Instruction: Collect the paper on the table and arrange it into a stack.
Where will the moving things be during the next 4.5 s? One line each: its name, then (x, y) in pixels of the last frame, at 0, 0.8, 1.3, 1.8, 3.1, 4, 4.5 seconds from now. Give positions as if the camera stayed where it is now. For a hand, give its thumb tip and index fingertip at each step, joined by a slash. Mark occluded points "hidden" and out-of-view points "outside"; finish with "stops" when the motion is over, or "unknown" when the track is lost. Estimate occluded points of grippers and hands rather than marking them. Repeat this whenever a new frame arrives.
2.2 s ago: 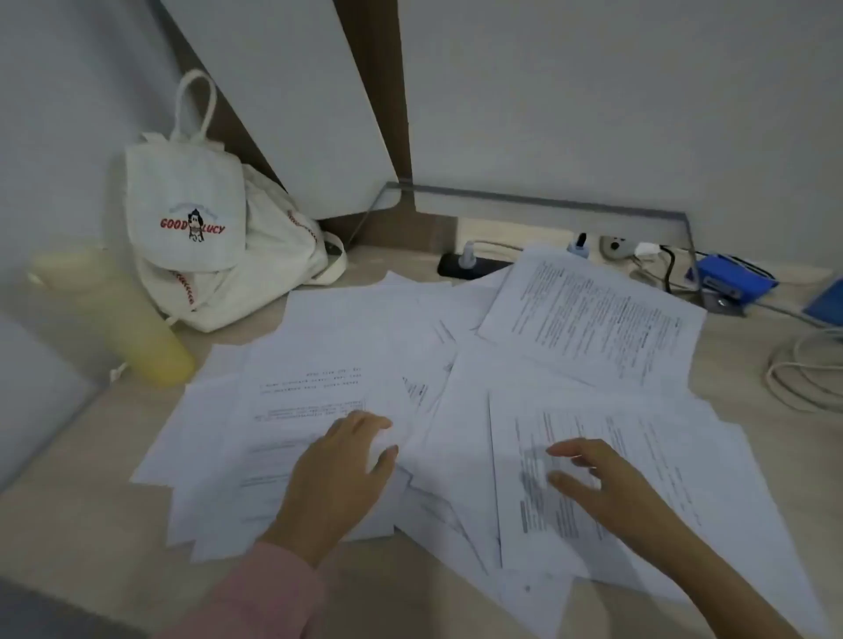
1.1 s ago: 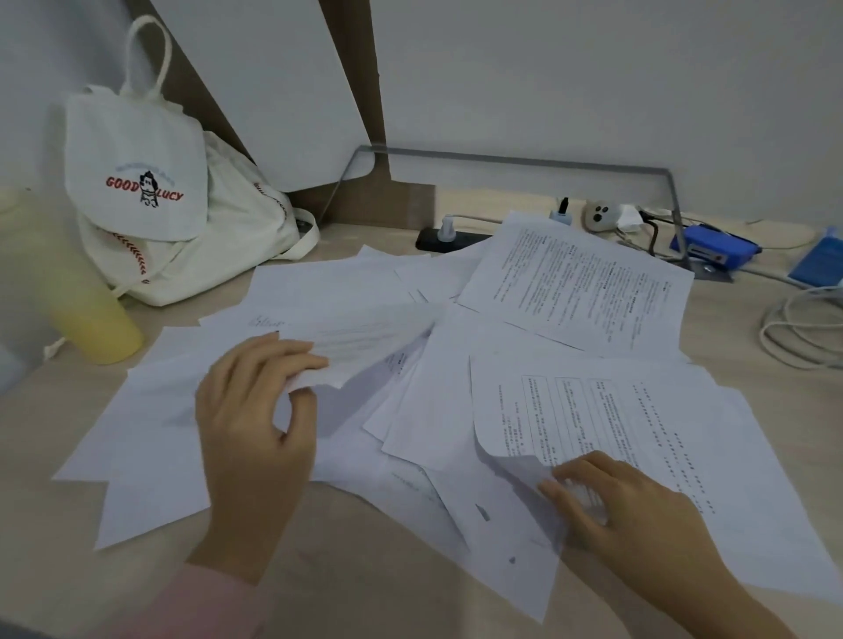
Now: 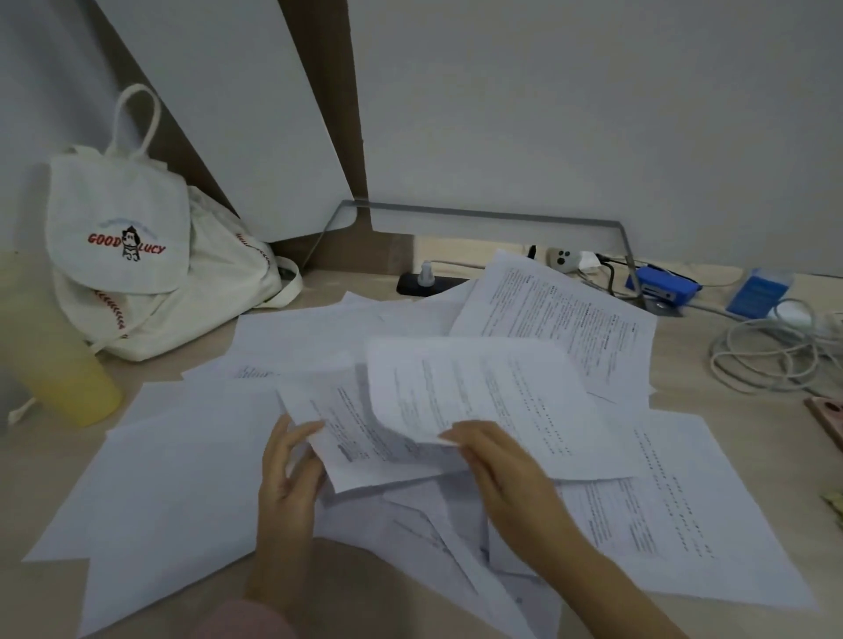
printed sheet with text boxes: (494, 402) (419, 416) (412, 444) (424, 445) (416, 450) hidden hidden
printed sheet with text boxes: (652, 507) (652, 507) (652, 507) (652, 507) (586, 327) (447, 455) (454, 450)
left hand: (321, 445)/(332, 426) (327, 424)/(310, 388) (370, 467)/(361, 432) (365, 430)/(362, 408) stops
right hand: (461, 448)/(436, 437) (494, 470)/(465, 435) (472, 486)/(470, 443) (572, 440)/(585, 393) (653, 273)/(641, 282) (525, 381)/(531, 363) (557, 382)/(570, 377)

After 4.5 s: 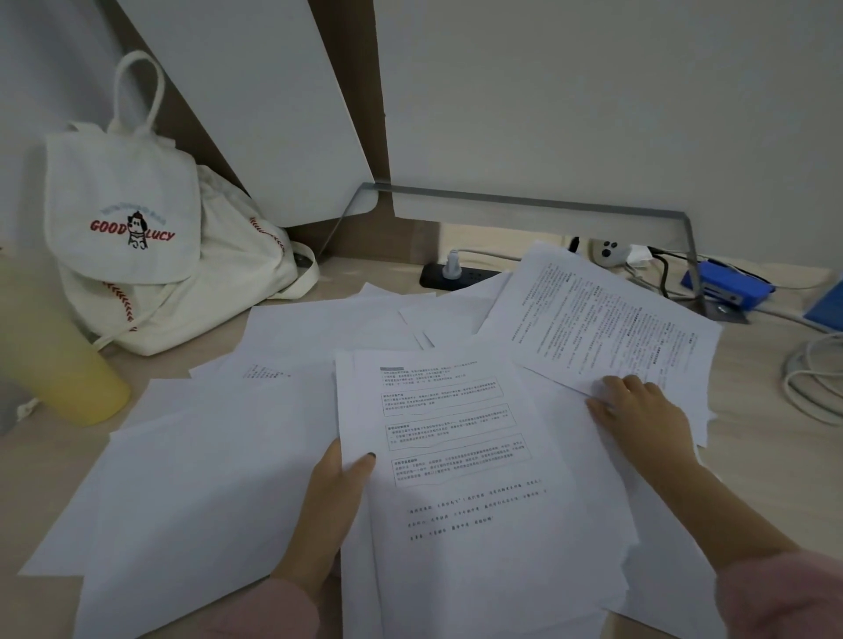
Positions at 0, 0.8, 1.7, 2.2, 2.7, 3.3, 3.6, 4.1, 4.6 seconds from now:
densely printed sheet: (602, 332) (537, 341) (438, 496) (417, 473) (415, 469) (365, 516) hidden hidden hidden
printed sheet with text boxes: hidden hidden (650, 530) (616, 481) (601, 387) (425, 425) (420, 458) (425, 509) (427, 508)
printed sheet with text boxes: hidden hidden hidden hidden hidden hidden hidden (543, 412) (553, 433)
left hand: (373, 453)/(378, 429) (370, 454)/(375, 432) (358, 479)/(361, 451) (327, 469)/(333, 451) (325, 466)/(333, 450) (326, 450)/(349, 442) (337, 461)/(348, 452) (330, 460)/(340, 456) (339, 466)/(305, 420)
right hand: (596, 400)/(611, 394) (592, 434)/(573, 431) (579, 447)/(566, 404) (576, 428)/(609, 403) (684, 329)/(675, 330) (411, 467)/(413, 487) (372, 508)/(369, 517) (556, 439)/(555, 408) (613, 450)/(616, 428)

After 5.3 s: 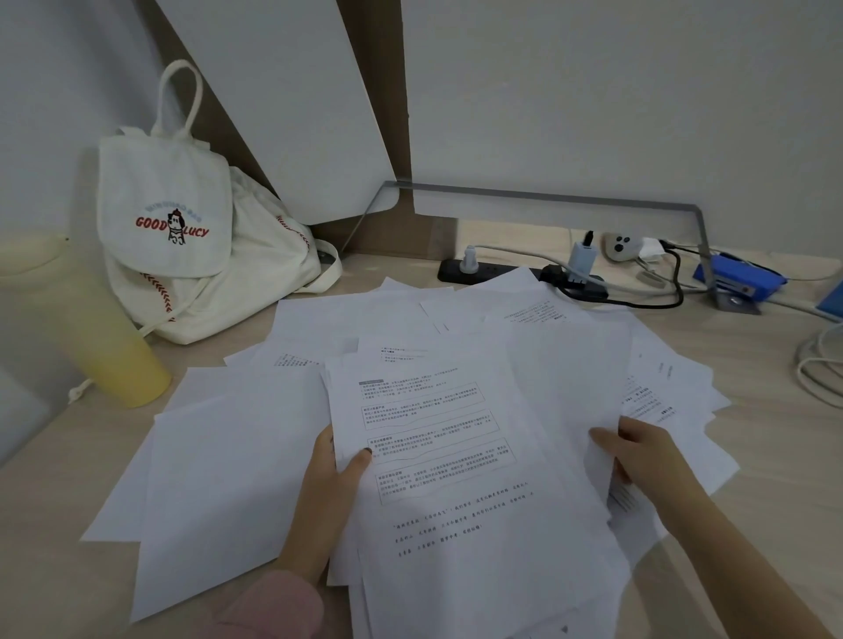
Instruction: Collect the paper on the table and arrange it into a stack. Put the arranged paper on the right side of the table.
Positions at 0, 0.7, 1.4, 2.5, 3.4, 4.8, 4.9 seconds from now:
printed sheet with text boxes: (458, 481) (374, 423) hidden hidden hidden hidden hidden
printed sheet with text boxes: (566, 402) (518, 436) (464, 484) (515, 371) (556, 370) (801, 521) (801, 521)
left hand: (369, 447)/(353, 415) (364, 451)/(361, 428) (381, 451)/(378, 427) (425, 375)/(421, 346) (467, 419)/(471, 381) (557, 476)/(536, 433) (517, 473)/(478, 426)
right hand: (597, 431)/(603, 450) (591, 440)/(582, 424) (533, 438)/(505, 415) (624, 388)/(618, 343) (633, 455)/(619, 428) (632, 463)/(625, 418) (588, 467)/(587, 414)

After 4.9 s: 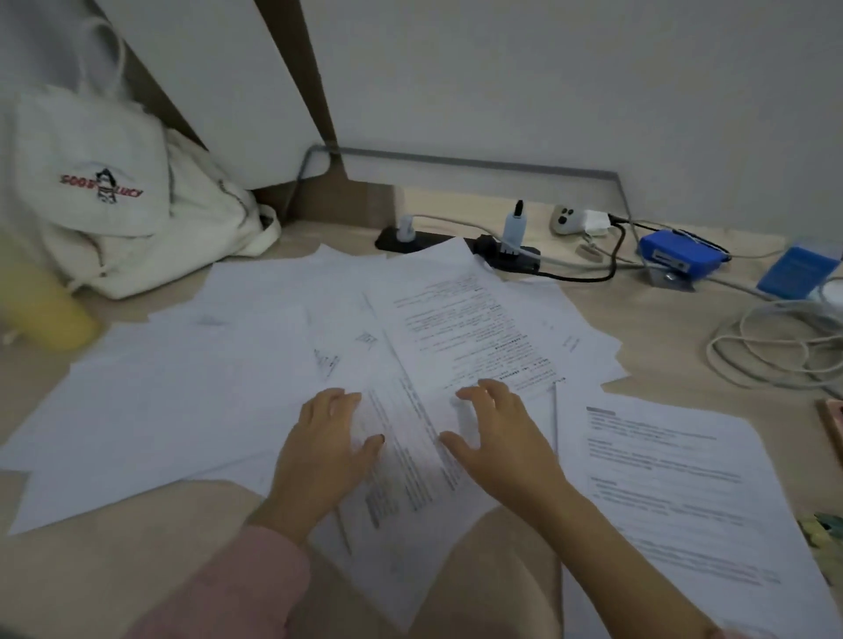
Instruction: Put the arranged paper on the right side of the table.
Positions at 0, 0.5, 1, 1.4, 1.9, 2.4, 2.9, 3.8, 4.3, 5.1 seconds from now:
printed sheet with text boxes: (408, 468) (398, 456) (365, 415) (304, 460) (317, 482) (208, 523) hidden hidden hidden hidden
densely printed sheet: (468, 336) (464, 344) (437, 322) (391, 341) (379, 320) (321, 426) (305, 462) (279, 421) (281, 427) (236, 469)
densely printed sheet: hidden hidden (469, 333) (469, 333) (469, 333) (469, 333) (469, 333) (451, 326) (463, 337) (233, 387)
left hand: (382, 427)/(358, 383) (361, 419)/(336, 387) (284, 328)/(285, 330) (256, 353)/(244, 312) (246, 401)/(250, 375) (181, 363)/(196, 356) (197, 359)/(193, 353) (185, 387)/(195, 365) (189, 393)/(199, 377) (180, 367)/(215, 370)
right hand: (438, 422)/(456, 376) (463, 477)/(451, 444) (446, 335)/(444, 317) (325, 357)/(301, 356) (308, 358)/(296, 332) (309, 335)/(319, 321) (299, 367)/(304, 353) (420, 377)/(452, 340) (457, 365)/(459, 343) (249, 386)/(246, 370)

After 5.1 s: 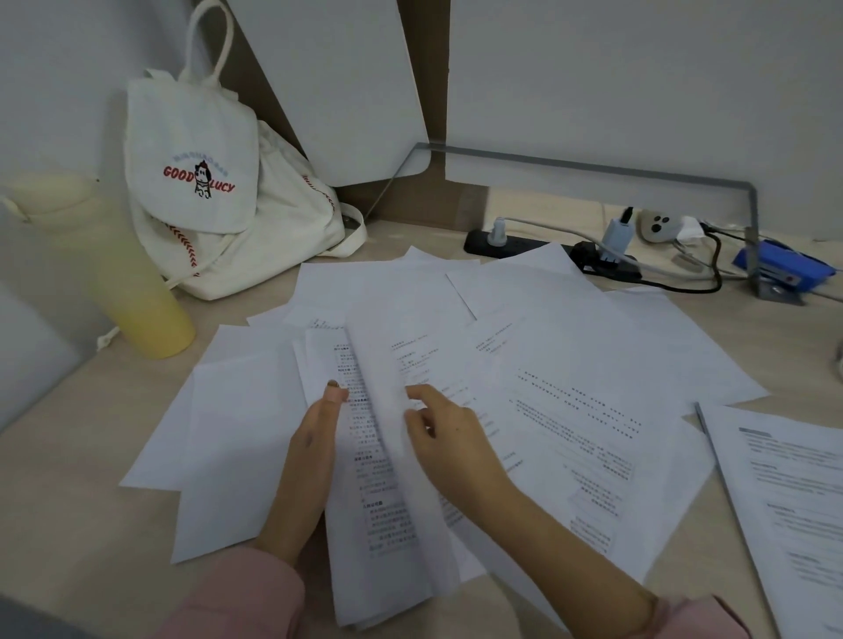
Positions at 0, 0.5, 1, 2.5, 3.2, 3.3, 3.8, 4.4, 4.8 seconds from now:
densely printed sheet: (435, 408) (425, 451) (430, 453) (439, 452) (422, 526) (413, 527) (404, 527) (398, 533) (355, 543)
bunch of printed sheets with text boxes: (573, 455) (573, 455) (585, 450) (633, 267) (471, 400) (460, 402) (449, 389) (455, 414) (456, 448)
left hand: (337, 381)/(363, 383) (353, 413)/(352, 389) (352, 414)/(344, 389) (356, 415)/(343, 388) (338, 396)/(349, 380) (352, 404)/(355, 384) (342, 414)/(349, 393) (331, 408)/(345, 396) (331, 397)/(350, 388)
right hand: (408, 402)/(394, 384) (545, 374)/(549, 355) (571, 391)/(616, 359) (698, 346)/(692, 347) (579, 437)/(595, 447) (561, 434)/(565, 464) (589, 375)/(566, 380) (627, 389)/(612, 390) (594, 363)/(582, 377)

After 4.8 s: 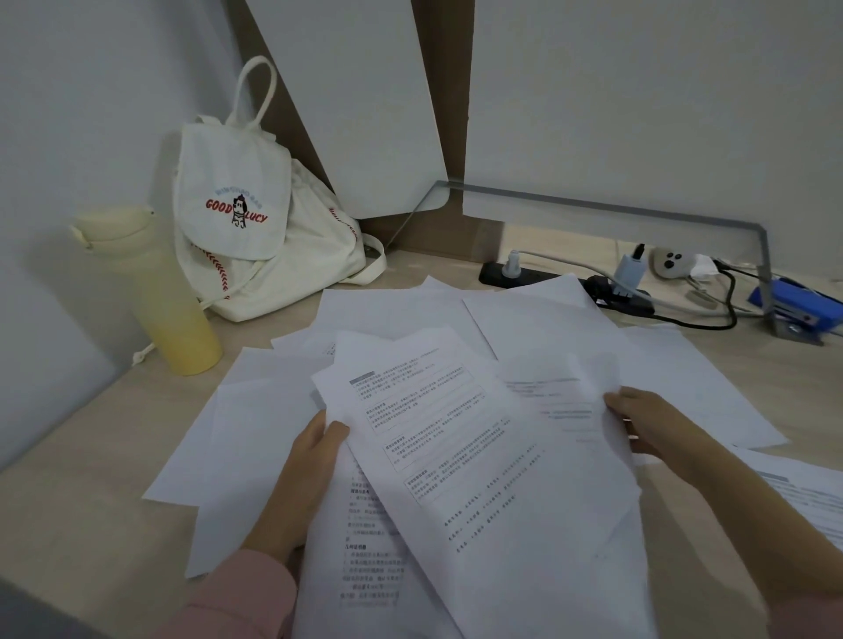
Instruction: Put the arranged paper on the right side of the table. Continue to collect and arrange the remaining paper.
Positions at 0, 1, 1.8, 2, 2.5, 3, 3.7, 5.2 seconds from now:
bunch of printed sheets with text boxes: (468, 468) (467, 449) (514, 405) (550, 436) (783, 502) outside outside outside
printed sheet with blank back: (547, 329) (547, 329) (547, 329) (547, 329) (547, 329) (547, 329) (547, 329) (532, 311)
blank white sheet: (257, 448) (257, 448) (257, 448) (257, 448) (257, 448) (257, 448) (257, 448) (316, 446)
left hand: (348, 418)/(366, 410) (394, 389)/(394, 351) (419, 392)/(400, 345) (422, 429)/(418, 382) (581, 445)/(582, 408) outside outside/(817, 550) (376, 466)/(389, 452)
right hand: (606, 395)/(594, 409) (578, 391)/(565, 356) (599, 385)/(582, 345) (603, 441)/(587, 396) (801, 484)/(786, 463) outside outside (638, 356)/(618, 342)

